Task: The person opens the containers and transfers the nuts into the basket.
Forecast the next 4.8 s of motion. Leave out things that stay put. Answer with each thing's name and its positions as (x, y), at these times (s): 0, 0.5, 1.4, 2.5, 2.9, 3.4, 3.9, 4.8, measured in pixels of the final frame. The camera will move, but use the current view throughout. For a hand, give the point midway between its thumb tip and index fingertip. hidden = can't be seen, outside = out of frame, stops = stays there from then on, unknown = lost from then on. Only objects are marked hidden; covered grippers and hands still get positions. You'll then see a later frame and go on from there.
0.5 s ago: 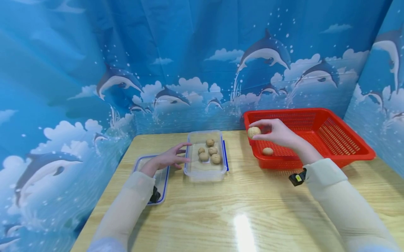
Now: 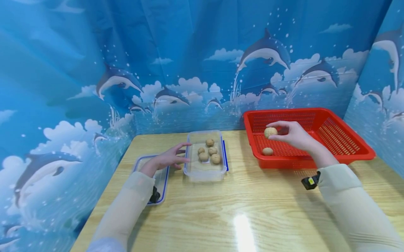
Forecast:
large tan walnut: (271, 133) (280, 138) (280, 148) (278, 150) stops
right hand: (267, 133) (276, 138) (276, 148) (275, 141) (261, 136) (237, 138) (220, 144) (210, 157)

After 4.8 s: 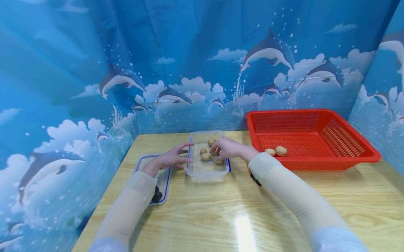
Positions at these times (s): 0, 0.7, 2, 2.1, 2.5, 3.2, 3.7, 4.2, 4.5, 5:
round tan walnut: (218, 160) (212, 164) (209, 164) (209, 162) (214, 151) (244, 138) (268, 135) (288, 135) (295, 138) (299, 142)
right hand: (212, 157) (208, 161) (206, 164) (207, 162) (211, 153) (242, 138) (265, 135) (284, 135) (292, 138) (295, 142)

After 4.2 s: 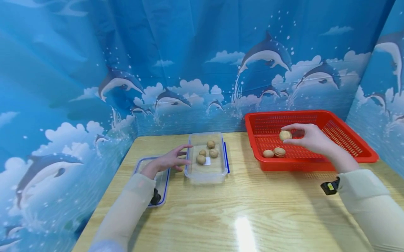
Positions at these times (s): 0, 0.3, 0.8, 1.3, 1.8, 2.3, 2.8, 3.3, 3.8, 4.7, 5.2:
round tan walnut: (285, 136) (293, 138) (297, 143) (290, 148) (290, 152) stops
right hand: (282, 136) (290, 139) (294, 143) (288, 148) (286, 151) (288, 146) (277, 139) (251, 138) (228, 142) (201, 156) (199, 158)

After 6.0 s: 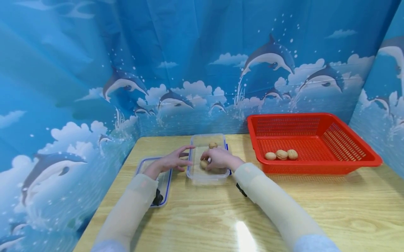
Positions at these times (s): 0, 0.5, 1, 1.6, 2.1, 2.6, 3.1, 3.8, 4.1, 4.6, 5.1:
oval tan walnut: (204, 165) (205, 161) (219, 152) (259, 138) (292, 133) (306, 139) (306, 148) (303, 154) stops
right hand: (202, 165) (203, 161) (217, 152) (258, 138) (289, 133) (304, 140) (304, 149) (301, 153) (300, 146) (278, 137) (248, 142)

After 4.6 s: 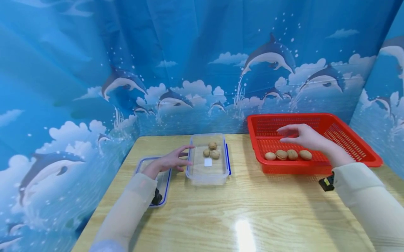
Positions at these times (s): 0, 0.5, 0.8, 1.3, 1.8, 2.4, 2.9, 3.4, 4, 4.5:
small tan walnut: (206, 153) (206, 153) (206, 153) (206, 153) (206, 153) (206, 153) (207, 155) (206, 158) (203, 153) (210, 145)
right hand: (279, 137) (248, 142) (233, 144) (217, 144) (209, 146) (204, 150) (204, 154) (204, 159) (201, 153) (209, 145)

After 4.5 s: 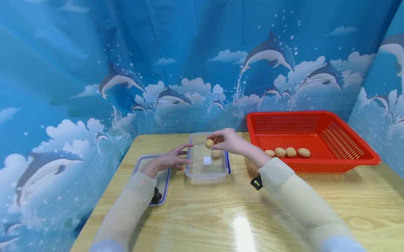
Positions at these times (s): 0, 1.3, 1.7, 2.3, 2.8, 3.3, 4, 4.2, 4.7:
small tan walnut: (210, 143) (301, 137) (317, 140) (318, 145) (315, 152) stops
right hand: (208, 143) (301, 137) (316, 140) (317, 145) (313, 151) (314, 150) (293, 133) (283, 131) (254, 132)

